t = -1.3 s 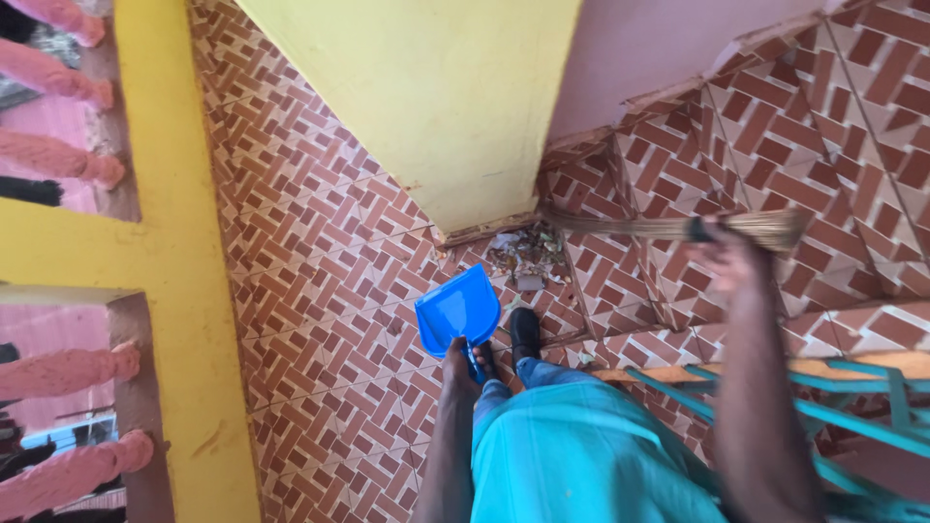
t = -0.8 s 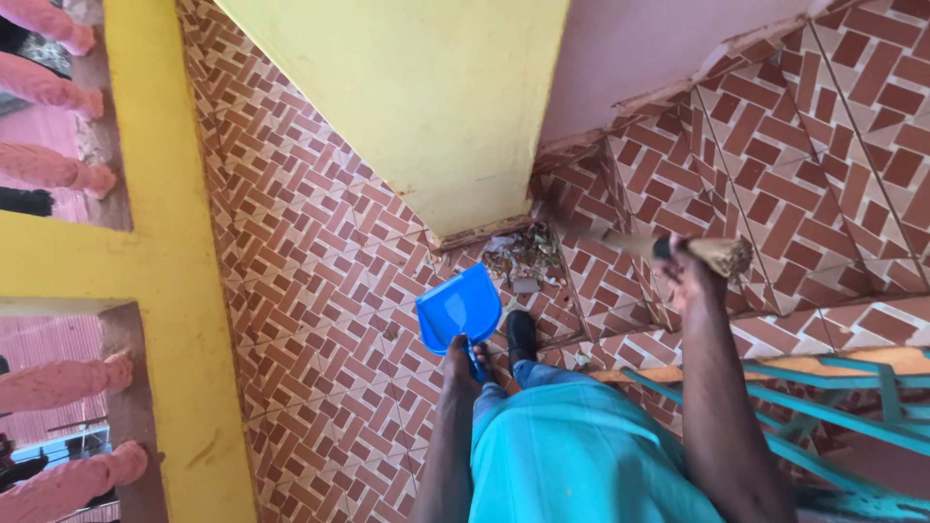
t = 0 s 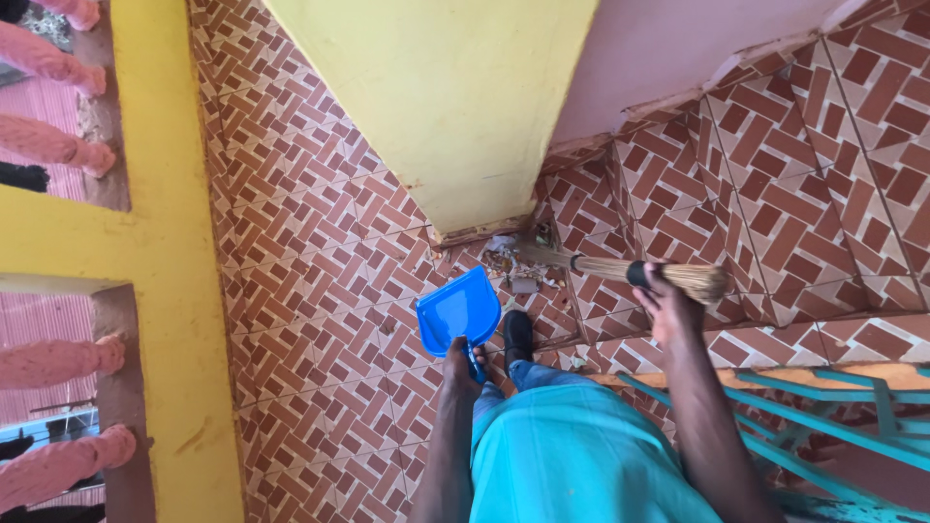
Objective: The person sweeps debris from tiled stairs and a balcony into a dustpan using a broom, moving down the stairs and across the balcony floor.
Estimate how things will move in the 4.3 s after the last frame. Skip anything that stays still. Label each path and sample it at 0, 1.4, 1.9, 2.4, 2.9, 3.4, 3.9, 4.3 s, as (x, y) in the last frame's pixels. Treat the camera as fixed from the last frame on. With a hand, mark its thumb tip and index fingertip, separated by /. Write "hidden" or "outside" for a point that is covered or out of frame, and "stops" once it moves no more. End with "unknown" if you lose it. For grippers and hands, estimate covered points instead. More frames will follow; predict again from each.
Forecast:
blue plastic dustpan: (459, 314) (450, 327) (451, 286) (421, 300) (404, 308) (407, 324) (424, 335) (401, 355)
straw hand broom: (610, 269) (635, 257) (657, 260) (617, 300) (548, 372) (538, 395) (542, 397) (533, 423)
left hand: (463, 336)/(475, 344) (458, 346)/(467, 351) (451, 311)/(460, 320) (422, 316)/(428, 329) (402, 329)/(405, 341) (403, 341)/(404, 353) (417, 355)/(417, 367) (395, 373)/(398, 385)
right hand: (654, 268)/(667, 265) (682, 257)/(694, 246) (679, 282)/(707, 270) (638, 327)/(665, 312) (601, 419)/(574, 389) (527, 429)/(526, 423) (512, 460)/(529, 440) (520, 512)/(540, 483)

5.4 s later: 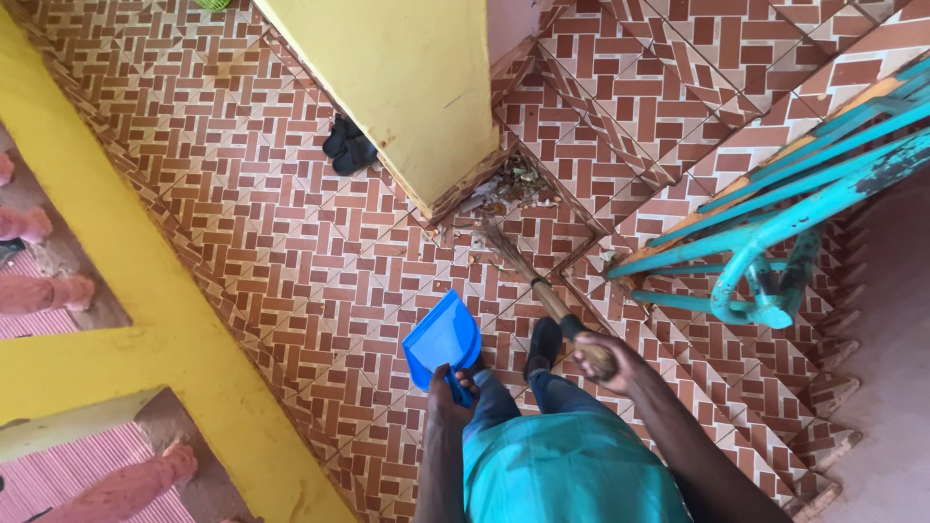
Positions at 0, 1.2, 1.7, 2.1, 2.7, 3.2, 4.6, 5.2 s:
blue plastic dustpan: (443, 341) (397, 353) (382, 351) (384, 346) (382, 342) (380, 348) (419, 326) (424, 322)
straw hand broom: (549, 298) (493, 360) (500, 354) (485, 344) (454, 357) (454, 366) (535, 276) (537, 257)
left hand: (446, 364)/(455, 371) (400, 372)/(406, 381) (386, 372)/(393, 380) (389, 366)/(395, 374) (387, 362)/(394, 370) (383, 367)/(390, 376) (428, 344)/(437, 348) (432, 346)/(443, 350)
right hand: (583, 342)/(575, 342) (510, 397)/(512, 398) (507, 394)/(511, 392) (508, 400)/(507, 395) (490, 401)/(487, 405) (486, 403)/(489, 407) (567, 314)/(568, 315) (564, 286)/(565, 292)

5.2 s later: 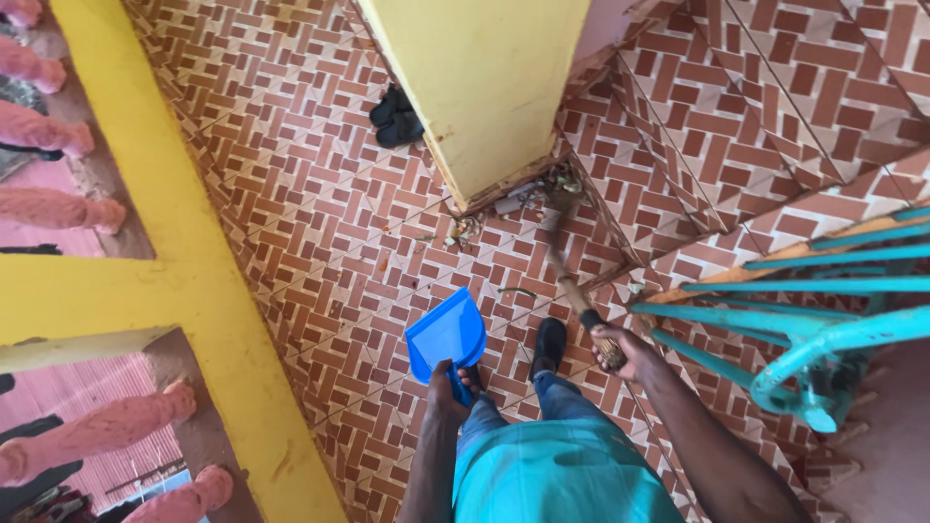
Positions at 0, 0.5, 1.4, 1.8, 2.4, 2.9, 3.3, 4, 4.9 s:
blue plastic dustpan: (446, 336) (442, 351) (453, 355) (455, 359) (443, 361) (448, 362) (435, 377) (447, 368) (447, 364)
straw hand broom: (574, 293) (621, 280) (591, 274) (621, 295) (514, 308) (614, 286) (492, 311) (594, 298) (592, 298)
left hand: (449, 361)/(459, 368) (447, 373)/(456, 380) (456, 380)/(467, 387) (460, 383)/(470, 390) (448, 387)/(457, 394) (454, 385)/(466, 391) (441, 399)/(450, 405) (450, 391)/(459, 400) (451, 389)/(461, 396)
right hand: (597, 331)/(594, 333) (632, 335)/(629, 320) (606, 308)/(605, 301) (656, 353)/(654, 323) (546, 346)/(548, 321) (627, 342)/(632, 324) (528, 351)/(531, 324) (613, 340)/(616, 320) (635, 355)/(639, 319)

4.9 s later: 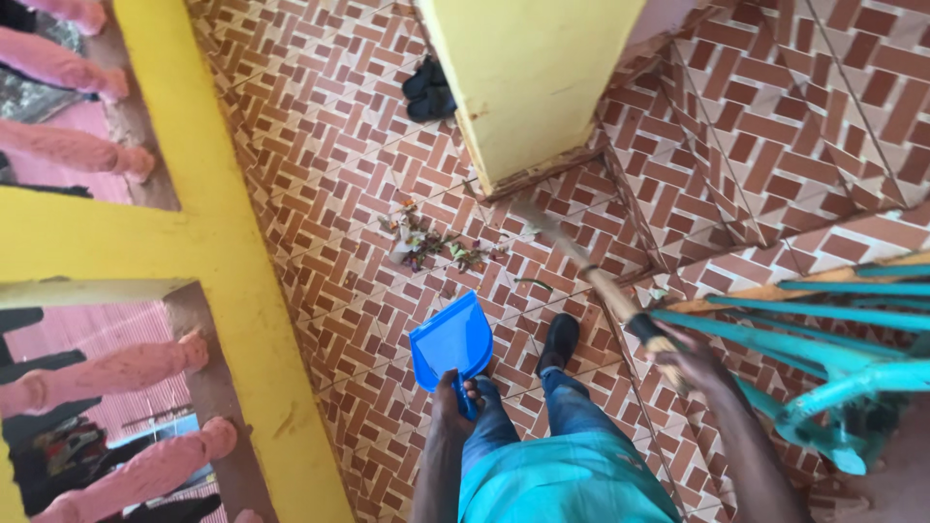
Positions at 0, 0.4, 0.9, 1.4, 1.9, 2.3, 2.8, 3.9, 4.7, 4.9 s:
blue plastic dustpan: (452, 343) (446, 349) (425, 362) (411, 362) (400, 369) (388, 370) (391, 362) (380, 338) (415, 353) (405, 361)
straw hand broom: (610, 293) (575, 306) (592, 291) (510, 309) (506, 323) (496, 324) (495, 360) (577, 386) (533, 402) (544, 410)
left hand: (453, 369)/(462, 376) (448, 374)/(458, 383) (431, 384)/(440, 391) (417, 384)/(426, 392) (408, 391)/(417, 397) (396, 392)/(404, 399) (395, 378)/(402, 384) (379, 355)/(384, 362) (409, 370)/(412, 381) (401, 378)/(406, 389)
right hand: (648, 357)/(657, 320) (590, 354)/(600, 330) (617, 368)/(634, 331) (545, 363)/(554, 328) (523, 383)/(529, 376) (535, 385)/(544, 356) (541, 413)/(547, 396) (549, 443)/(574, 433) (548, 475)/(543, 463) (551, 490)/(554, 469)

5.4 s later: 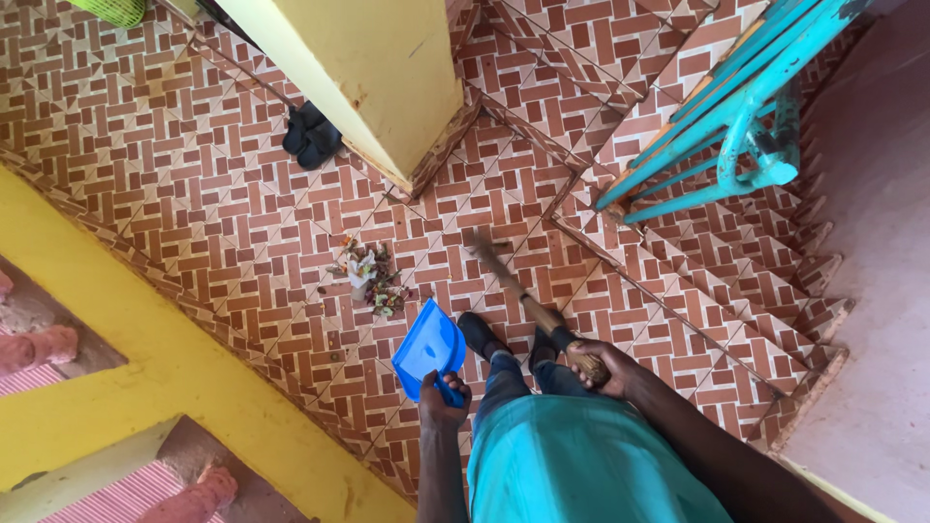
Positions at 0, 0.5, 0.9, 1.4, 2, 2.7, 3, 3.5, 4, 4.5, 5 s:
blue plastic dustpan: (429, 350) (417, 368) (422, 360) (428, 364) (432, 364) (446, 376) (439, 394) (418, 357) (420, 386) (436, 374) (509, 409)
straw hand broom: (538, 312) (551, 295) (520, 332) (560, 267) (561, 293) (512, 350) (565, 330) (496, 386) (547, 411) (616, 486) outside
left hand: (435, 371)/(443, 376) (426, 386)/(436, 391) (427, 382)/(438, 387) (431, 389)/(442, 394) (439, 381)/(450, 388) (450, 398)/(462, 404) (442, 408)/(452, 413) (415, 381)/(422, 390) (413, 401)/(415, 412) (431, 386)/(435, 398) (500, 419)/(501, 432)
right hand: (575, 349)/(570, 350) (582, 348)/(577, 343) (581, 361)/(575, 354) (581, 290)/(571, 296) (607, 323)/(593, 327) (567, 368)/(560, 370) (609, 378)/(598, 368) (527, 419)/(525, 414) (564, 491)/(563, 468) outside outside

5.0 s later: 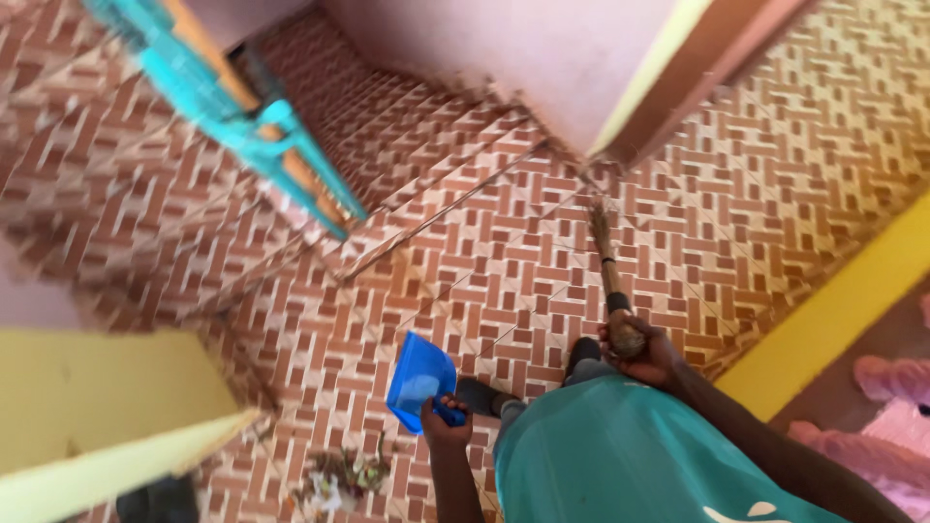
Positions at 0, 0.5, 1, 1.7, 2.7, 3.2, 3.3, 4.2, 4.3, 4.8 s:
blue plastic dustpan: (421, 381) (508, 334) (476, 424) outside outside outside outside outside outside outside
straw hand broom: (610, 278) (670, 256) (549, 315) (363, 522) outside outside outside outside outside outside
left hand: (429, 392)/(440, 395) (513, 348)/(527, 356) (489, 426)/(503, 427) outside outside outside outside outside outside outside
right hand: (627, 315)/(605, 323) (682, 323)/(666, 324) (612, 345)/(612, 356) (438, 499)/(443, 502) outside outside outside outside outside outside

